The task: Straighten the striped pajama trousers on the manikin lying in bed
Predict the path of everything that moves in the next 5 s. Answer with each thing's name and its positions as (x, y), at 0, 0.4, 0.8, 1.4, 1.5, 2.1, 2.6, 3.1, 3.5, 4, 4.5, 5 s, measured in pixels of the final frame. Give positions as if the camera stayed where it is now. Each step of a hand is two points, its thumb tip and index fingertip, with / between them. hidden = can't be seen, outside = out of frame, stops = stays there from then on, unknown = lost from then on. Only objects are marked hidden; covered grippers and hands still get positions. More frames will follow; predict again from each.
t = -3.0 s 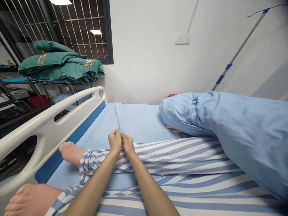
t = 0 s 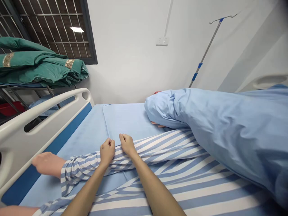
blue and white striped pajama trousers: (148, 161) (153, 164) (154, 166) (148, 167) (148, 168) (150, 168) (151, 167) (147, 167) (151, 167) (155, 168) (158, 169) (153, 167)
left hand: (113, 141)/(111, 148) (118, 139)/(117, 145) (122, 131)/(122, 136) (125, 135)/(127, 140) (125, 136)/(127, 141) (130, 137)/(130, 143) (136, 128)/(137, 133) (136, 133)/(138, 138) (136, 134)/(139, 138) (140, 135)/(140, 140) (146, 123)/(148, 128) (147, 129)/(149, 133)
right hand: (121, 135)/(123, 143) (124, 133)/(124, 141) (126, 132)/(124, 140) (126, 129)/(128, 137) (128, 127)/(131, 135) (136, 130)/(137, 138) (140, 127)/(137, 134) (138, 129)/(136, 136) (141, 125)/(144, 133) (148, 128)/(149, 136) (152, 126)/(151, 133) (150, 127)/(151, 134)

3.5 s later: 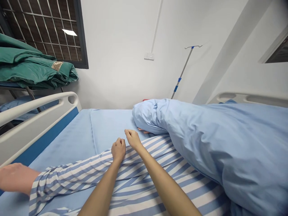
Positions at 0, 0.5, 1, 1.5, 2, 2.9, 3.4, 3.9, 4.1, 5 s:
blue and white striped pajama trousers: (133, 173) (137, 173) (139, 174) (135, 172) (138, 171) (145, 175) (145, 174) (145, 173) (143, 173) (127, 178)
left hand: (122, 140)/(123, 144) (125, 141)/(125, 146) (131, 129)/(132, 133) (132, 135)/(134, 139) (132, 136)/(134, 141) (143, 131)/(144, 135) (141, 135)/(142, 138) (142, 137)/(143, 139) (143, 137)/(144, 140) (114, 144)/(115, 148)
right hand: (126, 131)/(128, 139) (132, 134)/(133, 141) (136, 132)/(135, 139) (134, 133)/(135, 139) (139, 130)/(141, 138) (146, 129)/(146, 136) (144, 131)/(142, 136) (150, 128)/(153, 134) (150, 131)/(153, 137) (144, 134)/(147, 140)

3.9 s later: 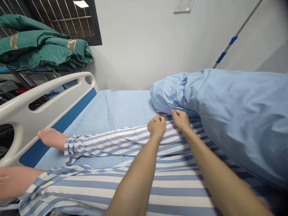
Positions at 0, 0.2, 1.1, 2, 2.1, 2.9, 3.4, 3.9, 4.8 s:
blue and white striped pajama trousers: (160, 154) (158, 153) (140, 155) (133, 153) (133, 152) (132, 159) (128, 169) stops
left hand: (160, 117)/(161, 120) (161, 117)/(162, 121) (128, 122)/(129, 126) (114, 127)/(114, 129) (111, 128)/(112, 130) (98, 131)/(101, 132) stops
right hand: (172, 107)/(176, 115) (171, 111)/(174, 119) (163, 114)/(167, 121) (146, 120)/(152, 128) (144, 121)/(150, 129) (134, 157)/(143, 168) (135, 169)/(139, 181) (136, 169)/(138, 180) (137, 168)/(139, 178)

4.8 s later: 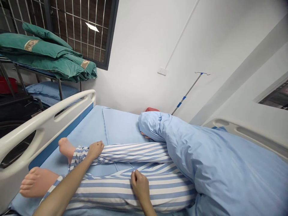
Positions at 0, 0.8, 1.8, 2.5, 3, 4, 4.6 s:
blue and white striped pajama trousers: (127, 174) (128, 173) (123, 180) (124, 174) (124, 175) (122, 176) (127, 174)
left hand: (103, 144)/(102, 145) (101, 156)/(102, 156) (84, 173)/(85, 175) (82, 175)/(86, 170) (88, 167)/(89, 173) (86, 173)/(88, 173) (89, 170)/(91, 171)
right hand: (134, 172)/(135, 180) (135, 173)/(134, 178) (95, 166)/(94, 177) (88, 169)/(85, 176) (94, 165)/(87, 173) (87, 166)/(83, 176) (93, 167)/(88, 174)

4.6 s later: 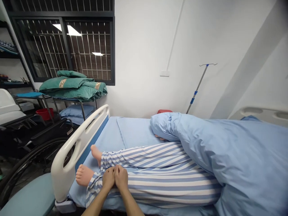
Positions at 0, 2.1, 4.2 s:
left hand: (115, 168)/(116, 169) (118, 156)/(120, 163) (124, 161)/(126, 166)
right hand: (118, 164)/(115, 171) (120, 159)/(115, 165) (124, 158)/(121, 161)

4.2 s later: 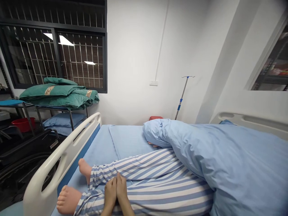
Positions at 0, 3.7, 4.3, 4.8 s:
left hand: (116, 176)/(119, 181) (125, 172)/(127, 177) (127, 179)/(127, 178) (127, 180)/(128, 181)
right hand: (116, 172)/(113, 176) (129, 174)/(125, 184) (129, 175)/(127, 184) (130, 174)/(128, 183)

